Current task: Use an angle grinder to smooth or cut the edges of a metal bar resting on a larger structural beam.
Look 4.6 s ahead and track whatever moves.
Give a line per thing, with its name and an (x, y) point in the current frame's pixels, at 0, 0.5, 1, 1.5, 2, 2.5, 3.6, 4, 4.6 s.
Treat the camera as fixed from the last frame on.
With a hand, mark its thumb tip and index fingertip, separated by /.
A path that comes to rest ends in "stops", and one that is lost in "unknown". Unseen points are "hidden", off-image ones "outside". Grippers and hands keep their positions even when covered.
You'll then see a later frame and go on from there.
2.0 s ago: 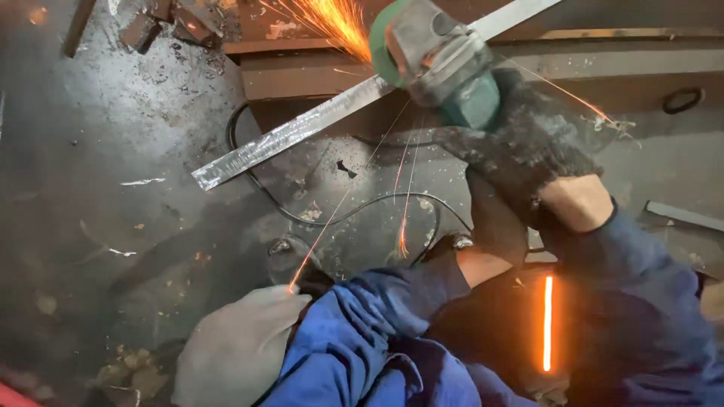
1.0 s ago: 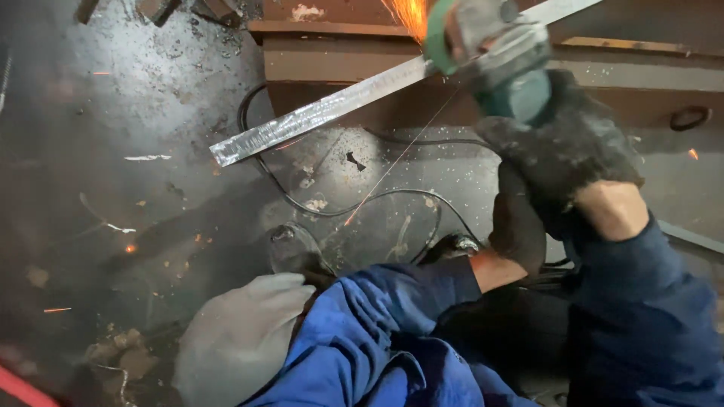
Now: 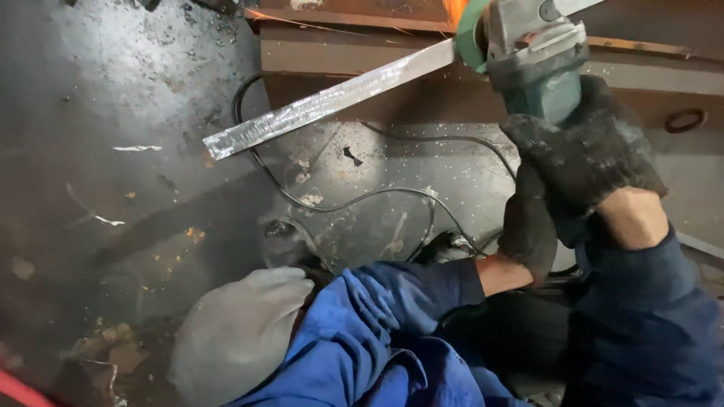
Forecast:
green angle grinder: (545, 95) (541, 97) (538, 94) (516, 101) (512, 95) (496, 99) (529, 94) (494, 114) (536, 106)
left hand: (525, 176)/(549, 169) (528, 177)/(557, 169) (525, 172)/(546, 163) (498, 177)/(525, 167) (497, 180)/(521, 168) (509, 180)/(529, 166) (530, 177)/(546, 157) (520, 190)/(540, 178) (531, 190)/(546, 174)
right hand: (596, 210)/(591, 206) (598, 215)/(600, 216) (582, 215)/(584, 209) (584, 214)/(585, 214) (569, 215)/(568, 211) (564, 213)/(559, 208) (578, 219)/(580, 216) (576, 223)/(580, 224) (594, 222)/(596, 219)

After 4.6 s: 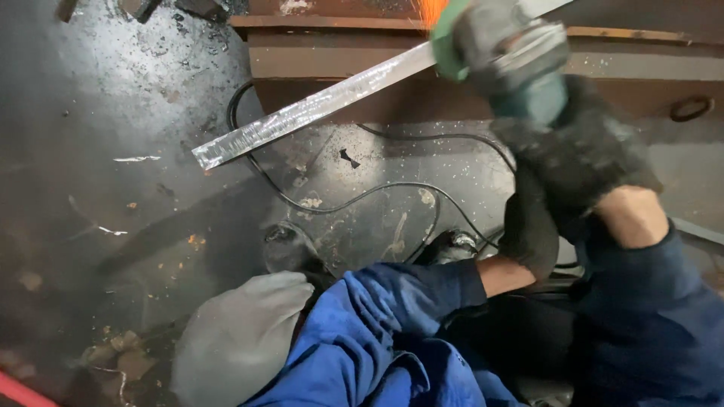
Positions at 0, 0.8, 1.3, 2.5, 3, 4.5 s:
green angle grinder: (532, 97) (506, 112) (510, 110) (536, 81) (525, 81) (496, 83)
left hand: (528, 182)/(544, 166) (512, 190)/(537, 174) (539, 180)/(553, 171) (523, 157)/(558, 153) (513, 160)/(545, 142) (512, 168)/(529, 151)
right hand: (595, 213)/(597, 210) (579, 223)/(576, 218) (581, 226)/(582, 223) (578, 211)/(581, 205) (568, 211)/(572, 205) (562, 203)/(558, 195)

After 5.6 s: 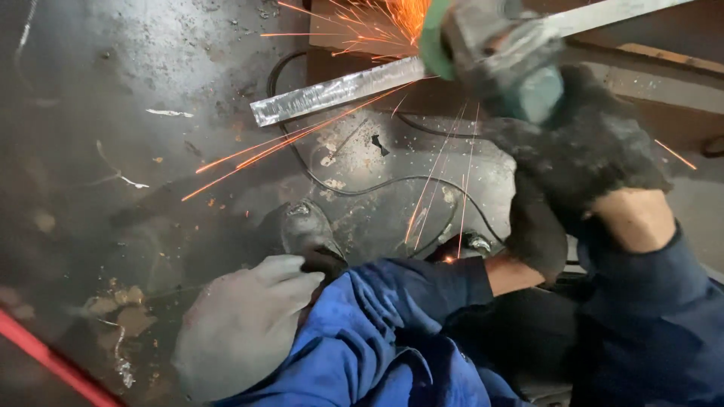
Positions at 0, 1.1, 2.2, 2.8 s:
green angle grinder: (527, 93) (628, 91) (565, 116) (576, 99)
left hand: (537, 200)/(548, 179) (595, 197)/(594, 163) (584, 201)/(586, 176) (568, 209)/(572, 185)
right hand: (579, 212)/(574, 208) (669, 212)/(678, 222) unknown

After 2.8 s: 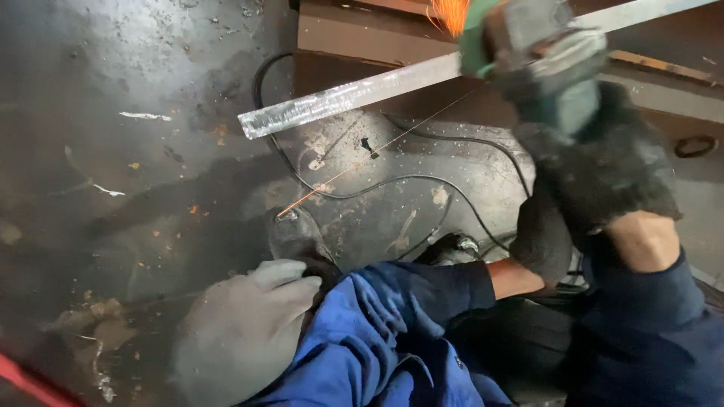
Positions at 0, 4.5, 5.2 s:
green angle grinder: (563, 104) (532, 116) (617, 113)
left hand: (556, 214)/(560, 190) (559, 202)/(578, 193) (624, 215)/(623, 195)
right hand: (615, 231)/(612, 229) (553, 196)/(567, 157) (578, 140)/(637, 121)

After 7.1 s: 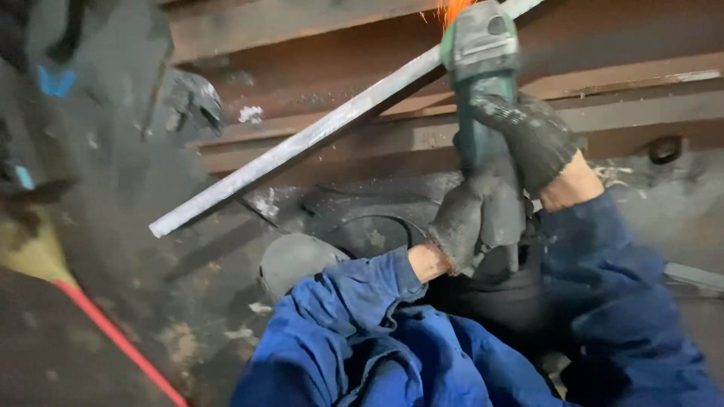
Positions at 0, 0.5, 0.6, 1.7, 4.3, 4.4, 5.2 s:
green angle grinder: (486, 113) (480, 111) (488, 105) (466, 125) (440, 132) (403, 153) (433, 128)
left hand: (495, 174)/(518, 175) (484, 167)/(514, 179) (484, 165)/(513, 178) (460, 191)/(487, 196) (457, 203)/(479, 204) (434, 212)/(458, 211) (443, 193)/(468, 191)
right hand: (477, 42)/(474, 26) (491, 132)/(490, 113) (492, 140)/(491, 120) (471, 173)/(470, 159) (462, 154)/(446, 135) (415, 171)/(409, 145) (415, 138)/(424, 121)

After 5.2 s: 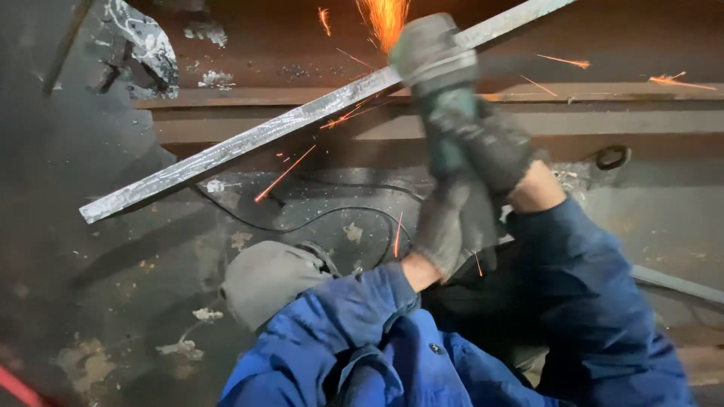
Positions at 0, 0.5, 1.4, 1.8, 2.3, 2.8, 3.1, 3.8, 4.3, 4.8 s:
green angle grinder: (450, 119) (423, 127) (535, 81) (486, 106) (460, 122) (463, 119) (519, 99) (523, 104) (529, 102) (521, 105)
left hand: (454, 185)/(472, 184) (443, 187)/(464, 195) (525, 140)/(535, 147) (489, 166)/(499, 162) (485, 179)/(497, 184) (486, 185)/(498, 186) (513, 162)/(526, 169) (520, 166)/(531, 177) (521, 169)/(528, 184) (516, 176)/(528, 179)
right hand: (438, 126)/(440, 111) (421, 137)/(426, 120) (483, 102)/(479, 89) (467, 106)/(473, 92) (456, 125)/(468, 102) (458, 125)/(468, 106) (479, 117)/(477, 106) (517, 97)/(510, 94) (522, 98)/(518, 95) (514, 101)/(508, 99)

